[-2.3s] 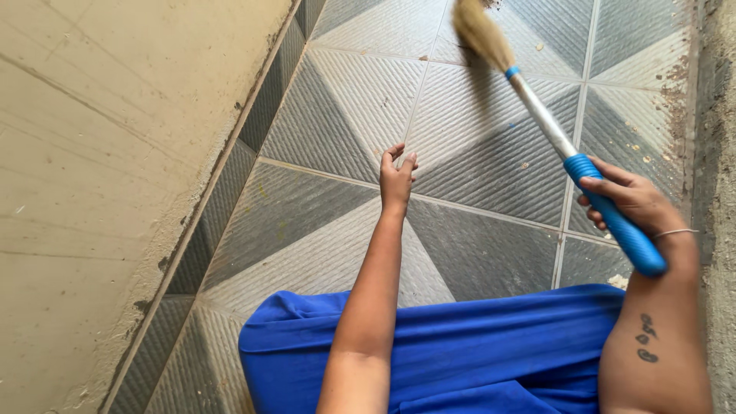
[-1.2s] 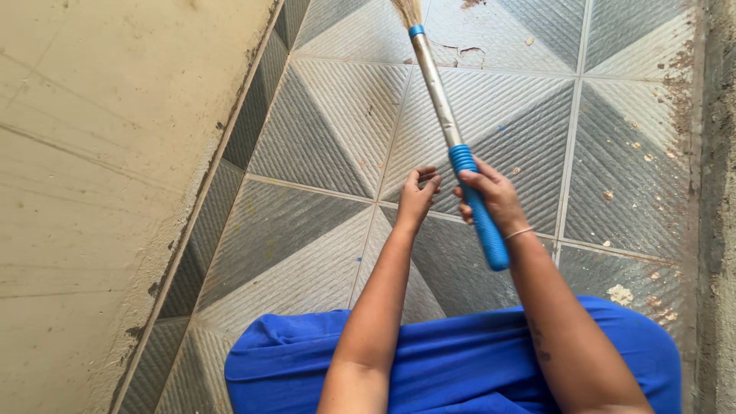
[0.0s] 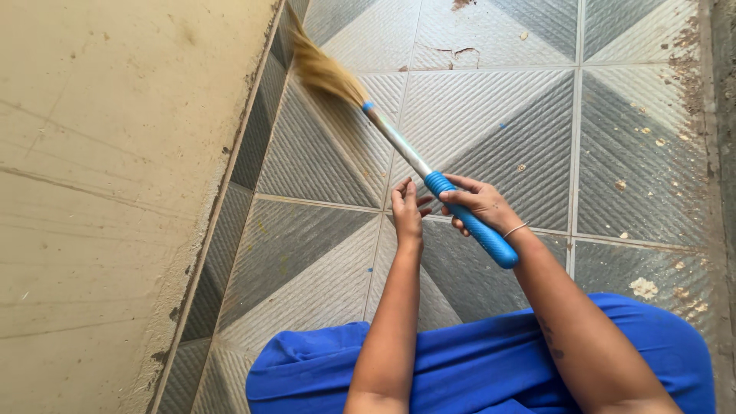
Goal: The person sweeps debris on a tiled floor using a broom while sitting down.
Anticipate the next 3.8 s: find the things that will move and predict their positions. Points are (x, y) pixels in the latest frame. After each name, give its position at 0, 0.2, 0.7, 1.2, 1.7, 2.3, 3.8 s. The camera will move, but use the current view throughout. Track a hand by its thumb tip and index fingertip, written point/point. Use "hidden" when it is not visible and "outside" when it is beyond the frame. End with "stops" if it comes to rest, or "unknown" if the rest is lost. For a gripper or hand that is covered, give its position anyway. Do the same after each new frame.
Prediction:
grass broom with blue and silver handle: (398, 141) (411, 104) (586, 118) (479, 94) (494, 136) (410, 117) (390, 165)
left hand: (409, 183)/(409, 178) (413, 183)/(413, 179) (460, 188)/(459, 181) (444, 193)/(442, 186) (426, 190)/(426, 183) (408, 189)/(408, 184) (344, 200)/(343, 190)
right hand: (444, 196)/(442, 172) (451, 187)/(453, 156) (527, 172)/(552, 162) (475, 169)/(482, 148) (455, 199)/(467, 188) (443, 198)/(442, 170) (445, 225)/(453, 192)

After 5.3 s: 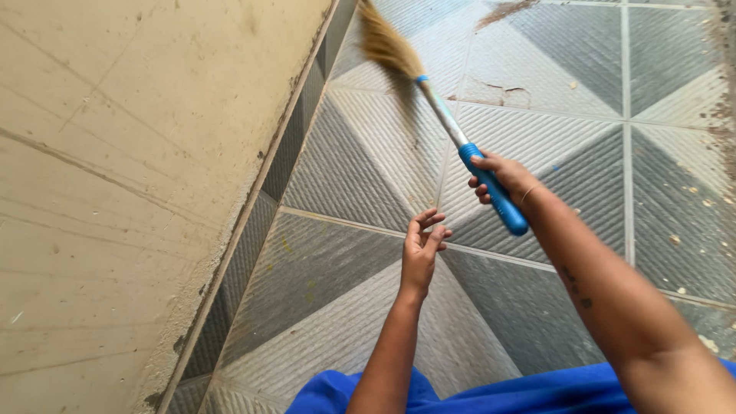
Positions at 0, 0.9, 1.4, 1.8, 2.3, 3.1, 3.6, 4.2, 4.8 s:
grass broom with blue and silver handle: (444, 115) (583, 139) (552, 136) (720, 141) (657, 136) (571, 122) (496, 176) (467, 156) (489, 136)
left hand: (440, 227)/(436, 211) (578, 221)/(563, 201) (649, 225)/(590, 190) (697, 251)/(642, 201) (612, 242)/(577, 213) (515, 240)/(502, 227) (501, 234)/(484, 219) (499, 227)/(474, 213) (500, 226)/(478, 209)
right hand: (472, 161)/(469, 150) (624, 224)/(608, 195) (588, 203)/(569, 196) (655, 194)/(645, 191) (643, 185)/(633, 189) (579, 197)/(561, 189) (546, 233)/(554, 208) (514, 248)/(502, 215) (543, 224)/(522, 211)

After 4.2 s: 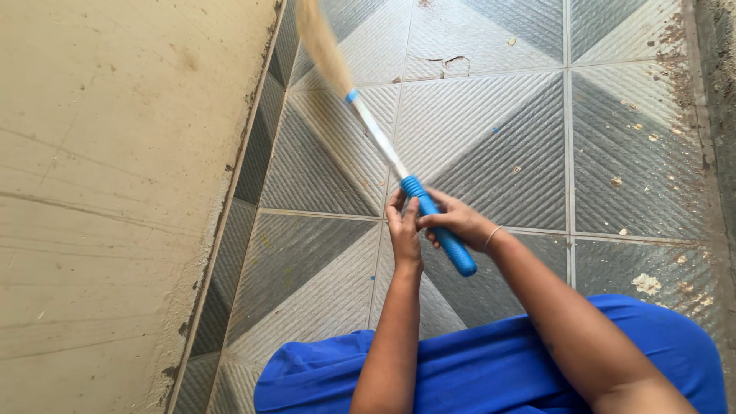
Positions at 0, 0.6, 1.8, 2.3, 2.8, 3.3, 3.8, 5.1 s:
grass broom with blue and silver handle: (378, 138) (387, 119) (370, 136) (340, 126) (332, 175) (267, 208) (311, 176) (467, 14)
left hand: (412, 199)/(399, 188) (407, 198)/(398, 185) (326, 223)/(329, 212) (322, 231)/(325, 221) (315, 230)/(320, 216) (243, 222)/(255, 194) (277, 180)/(282, 163) (252, 82)/(245, 79)
right hand: (427, 216)/(425, 187) (443, 191)/(433, 181) (341, 186)/(339, 187) (375, 216)/(361, 196) (397, 246)/(407, 253) (347, 253)/(353, 251) (376, 263)/(400, 238) (535, 46)/(562, 33)

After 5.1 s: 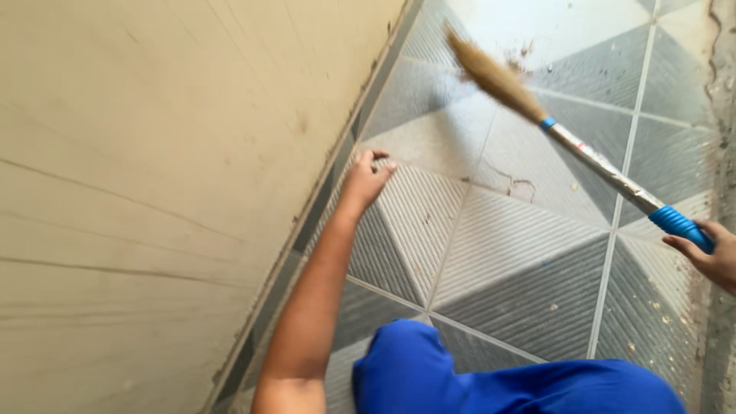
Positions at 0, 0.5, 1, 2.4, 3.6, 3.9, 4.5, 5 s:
grass broom with blue and silver handle: (598, 164) (562, 152) (560, 42) (621, 83) (633, 40) (660, 81) (573, 9) (499, 57)
left hand: (395, 162)/(384, 152) (469, 110)/(457, 103) (431, 73)/(422, 71) (535, 110)/(536, 112) (524, 141)/(517, 141) (558, 127)/(551, 108) (484, 96)/(489, 78) (486, 91)/(507, 93)
right hand: (660, 226)/(684, 221) (645, 112)/(664, 116) (610, 85)/(629, 88) (610, 145)/(576, 160) (616, 94)/(586, 104) (586, 81)/(560, 90) (521, 85)/(501, 96) (501, 110)/(498, 120)

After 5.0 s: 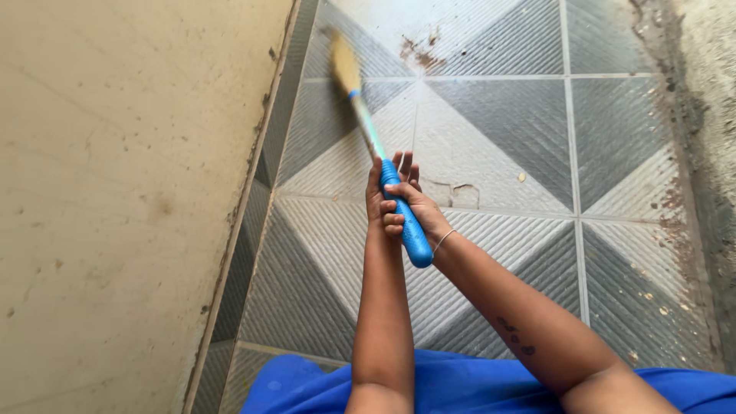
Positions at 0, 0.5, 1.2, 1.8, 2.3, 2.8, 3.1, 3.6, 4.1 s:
grass broom with blue and silver handle: (369, 129) (392, 116) (374, 128) (382, 115) (378, 125) (379, 105) (373, 129) (356, 119) (378, 118)
left hand: (373, 160)/(397, 154) (409, 165)/(398, 159) (404, 175)/(388, 169) (423, 168)/(423, 173) (452, 162)/(441, 167) (425, 166)/(417, 164) (420, 171)/(415, 169) (398, 177)/(382, 162) (401, 178)/(393, 163)
right hand: (389, 185)/(391, 195) (411, 176)/(409, 189) (399, 180)/(394, 187) (419, 178)/(413, 161) (440, 177)/(427, 158) (420, 175)/(411, 154) (417, 179)/(408, 157) (396, 183)/(391, 155) (398, 186)/(399, 154)

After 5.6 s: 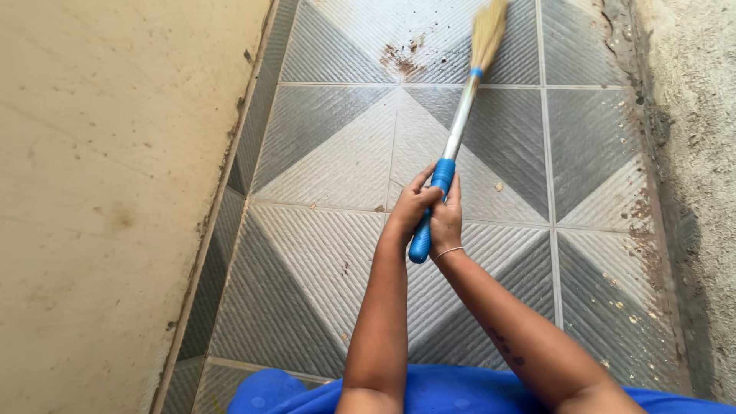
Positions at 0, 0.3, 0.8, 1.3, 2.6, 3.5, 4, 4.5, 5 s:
grass broom with blue and silver handle: (461, 117) (487, 113) (424, 155) (385, 96) (350, 119) (382, 120) (304, 124) (376, 76) (363, 105)
left hand: (439, 191)/(438, 165) (424, 205)/(435, 171) (395, 214)/(398, 191) (395, 182)/(367, 163) (362, 178)/(353, 177) (356, 192)/(354, 182) (360, 183)/(350, 166) (405, 190)/(381, 172) (411, 193)/(379, 169)
right hand: (432, 188)/(450, 167) (418, 199)/(453, 182) (389, 215)/(411, 196) (398, 204)/(416, 162) (404, 181)/(399, 186) (444, 151)/(422, 159) (380, 169)/(376, 179) (388, 170)/(392, 145) (391, 171)/(388, 172)

